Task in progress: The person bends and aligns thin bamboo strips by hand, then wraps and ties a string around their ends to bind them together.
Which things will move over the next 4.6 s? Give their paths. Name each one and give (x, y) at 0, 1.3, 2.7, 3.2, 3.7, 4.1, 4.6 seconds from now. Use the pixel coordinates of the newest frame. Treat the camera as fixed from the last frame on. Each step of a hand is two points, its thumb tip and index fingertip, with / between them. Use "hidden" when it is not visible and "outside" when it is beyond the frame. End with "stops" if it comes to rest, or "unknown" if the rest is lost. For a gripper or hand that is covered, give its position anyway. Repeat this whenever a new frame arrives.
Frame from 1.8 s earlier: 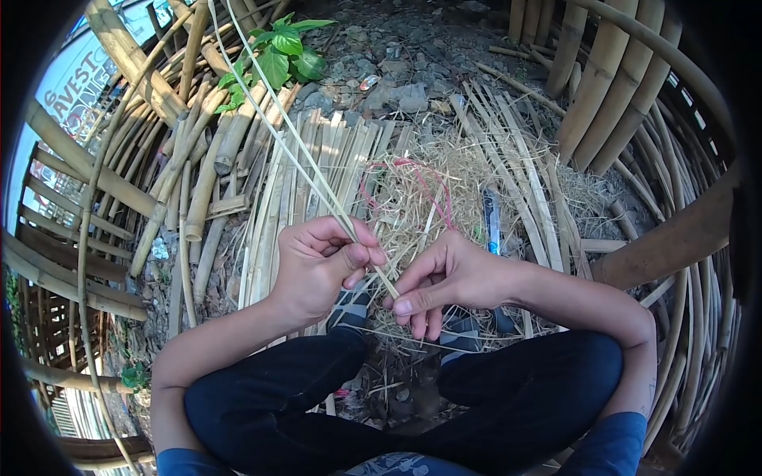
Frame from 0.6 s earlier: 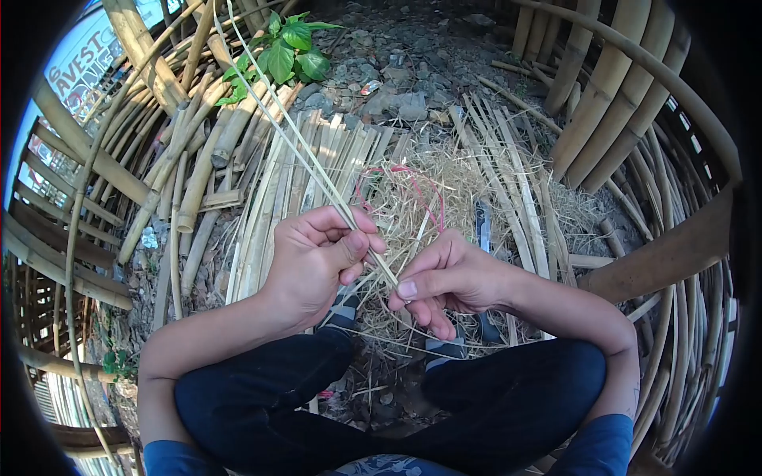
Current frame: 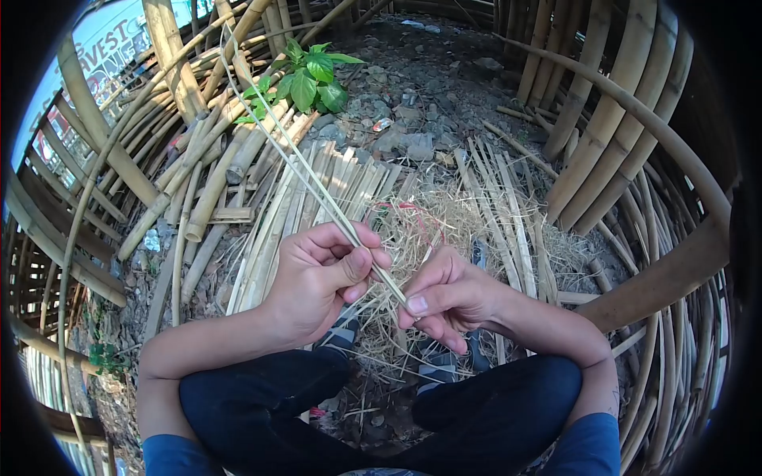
thin bent bamboo strips: (310, 181) (320, 250) (284, 273) (263, 289) (247, 289) (262, 287) (268, 286)
short red string: hidden hidden (399, 317) (410, 287) (423, 278) (496, 314) (504, 312)
left hand: (365, 251)/(373, 237) (393, 321)/(405, 306) (368, 302)/(374, 292) (381, 296)/(384, 286) (382, 298)/(381, 288) (394, 305)/(391, 298) (401, 298)/(399, 290)
right hand: (415, 303)/(403, 318) (425, 323)/(419, 336) (408, 318)/(407, 310) (418, 284)/(412, 292) (429, 283)/(422, 281) (532, 418)/(505, 413) (567, 407)/(528, 405)

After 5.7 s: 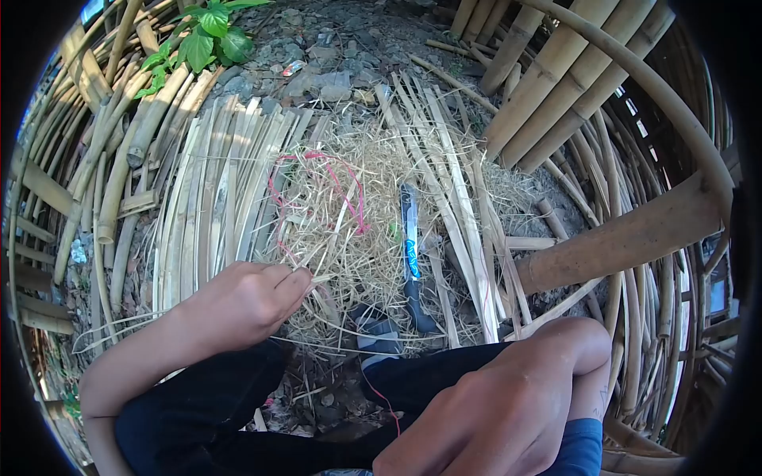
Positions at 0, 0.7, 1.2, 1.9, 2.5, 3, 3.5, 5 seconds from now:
thin bent bamboo strips: (141, 320) (308, 272) (311, 245) (311, 259) (318, 274) (315, 305) (313, 316) (96, 346)
short red string: (391, 411) (350, 396) (312, 246) (304, 254) (313, 279) (311, 310) (309, 322) (291, 345)
left hand: (301, 297)/(300, 281) (296, 285)/(298, 279) (296, 257)/(302, 271) (298, 278)/(301, 293) (301, 272)/(304, 311) (297, 304)/(296, 335) (298, 324)/(293, 337) (286, 345)/(275, 358)
right hand: outside (390, 379)/(367, 363) (330, 252)/(326, 250) (329, 259)/(316, 244) (331, 282)/(314, 267) (327, 304)/(317, 296) (320, 321)/(334, 327) (309, 357)/(308, 349)

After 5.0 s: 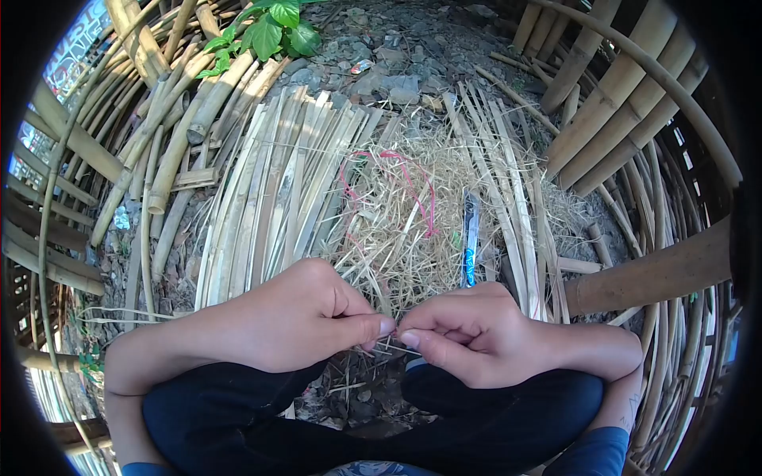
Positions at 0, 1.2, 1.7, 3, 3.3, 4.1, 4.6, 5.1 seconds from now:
thin bent bamboo strips: (161, 317) (404, 350) (399, 310) (410, 347) (167, 318) (409, 326) (406, 325) (150, 317)
short red string: (394, 333) (399, 350) (397, 317) (403, 347) (407, 360) (400, 329) (397, 327) (401, 358)
left hand: (390, 332)/(368, 346) (389, 352)/(368, 366) (383, 312)/(362, 325) (405, 338)/(372, 368) (404, 357)/(370, 382) (397, 320)/(365, 354) (398, 316)/(360, 353) (393, 359)/(377, 381)
right hand: (416, 345)/(413, 338) (407, 337)/(389, 340) (443, 345)/(417, 323) (420, 367)/(409, 354) (412, 343)/(403, 341) (410, 359)/(408, 348) (419, 357)/(408, 347) (401, 330)/(395, 339)

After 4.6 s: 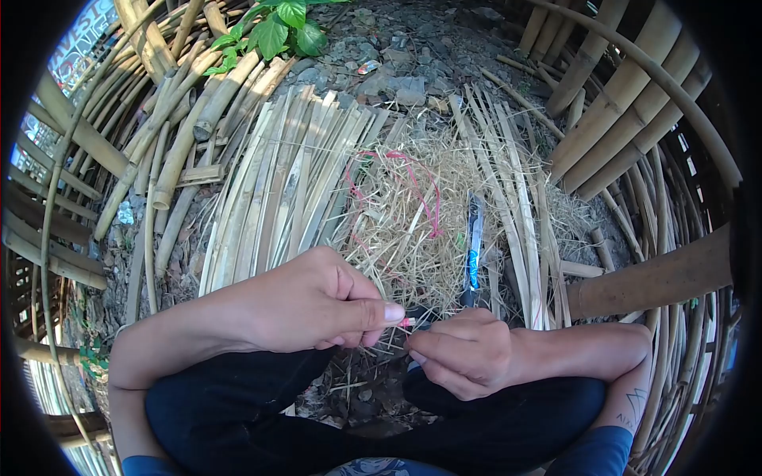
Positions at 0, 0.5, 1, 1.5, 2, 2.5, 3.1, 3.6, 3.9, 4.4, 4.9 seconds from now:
thin bent bamboo strips: (412, 321) (156, 309) (149, 314) (134, 319) (142, 316) (161, 313) (155, 312) (162, 309) (144, 315) (149, 310) (153, 308)
short red string: (404, 324) (406, 355) (407, 347) (399, 332) (400, 357) (400, 353) (397, 320) (391, 353) (390, 317) (389, 333) (390, 356)
left hand: (405, 312)/(366, 349) (399, 356)/(382, 377) (402, 343)/(369, 372) (401, 328)/(370, 359) (404, 352)/(367, 383) (394, 355)/(372, 371) (384, 321)/(367, 340) (380, 354)/(354, 376) (382, 316)/(361, 345) (383, 333)/(357, 360) (384, 356)/(358, 380)
right hand: (424, 354)/(414, 343) (407, 327)/(400, 336) (415, 333)/(413, 335) (412, 355)/(411, 346) (410, 335)/(406, 336) (411, 332)/(409, 332) (417, 360)/(408, 340) (412, 336)/(403, 330) (411, 358)/(403, 351) (411, 343)/(410, 337) (410, 346)/(400, 342)

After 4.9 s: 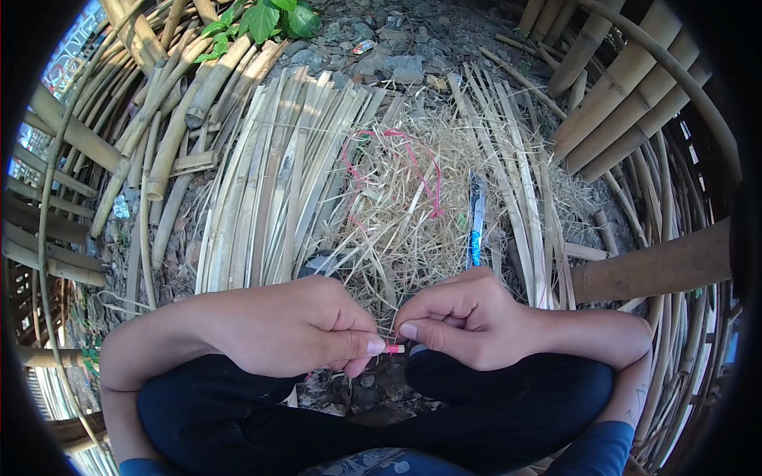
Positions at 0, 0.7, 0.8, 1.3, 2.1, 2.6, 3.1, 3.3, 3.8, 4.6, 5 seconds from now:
thin bent bamboo strips: (133, 307) (138, 308) (139, 309) (403, 304) (417, 325) (420, 341) (402, 308) (410, 287) (407, 317) (407, 314) (404, 305)
short red string: (392, 349) (395, 353) (394, 343) (395, 305) (413, 328) (414, 340) (402, 312) (403, 289) (403, 319) (406, 317) (402, 310)
left hand: (385, 350)/(357, 376) (384, 355)/(352, 381) (384, 347)/(356, 369) (387, 301)/(366, 344) (409, 317)/(358, 372) (410, 342)/(378, 371) (397, 306)/(381, 341) (395, 292)/(381, 332) (403, 315)/(359, 366) (397, 318)/(359, 355) (399, 301)/(366, 340)
right hand: (413, 338)/(402, 333) (412, 340)/(402, 338) (417, 343)/(411, 342) (420, 329)/(404, 315) (432, 309)/(407, 316) (419, 326)/(401, 320) (424, 316)/(430, 312) (415, 323)/(415, 307) (418, 333)/(413, 316) (425, 324)/(425, 318) (421, 339)/(417, 324)

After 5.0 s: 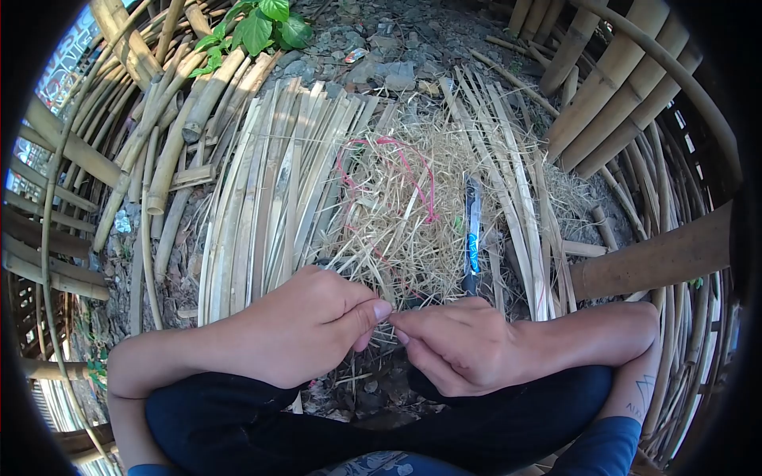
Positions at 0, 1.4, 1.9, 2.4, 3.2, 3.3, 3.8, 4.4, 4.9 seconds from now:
thin bent bamboo strips: (393, 309) (397, 322) (388, 299) (159, 324) (156, 318) (144, 325) (157, 320) (153, 325) (406, 280)
short red string: (391, 314) (388, 324) (382, 301) (404, 330) (410, 322) (401, 297) (406, 330) (394, 334) (395, 281)
left hand: (387, 305)/(358, 343) (378, 329)/(366, 358) (368, 305)/(368, 317) (382, 338)/(390, 337) (389, 335)/(394, 330) (382, 306)/(383, 309) (388, 340)/(389, 338) (382, 339)/(383, 336) (382, 291)/(389, 307)
right hand: (411, 341)/(405, 327) (396, 311)/(388, 316) (399, 363)/(415, 349) (406, 292)/(403, 295) (409, 292)/(402, 293) (407, 312)/(400, 304) (414, 308)/(407, 302) (424, 354)/(411, 339) (406, 316)/(402, 309)

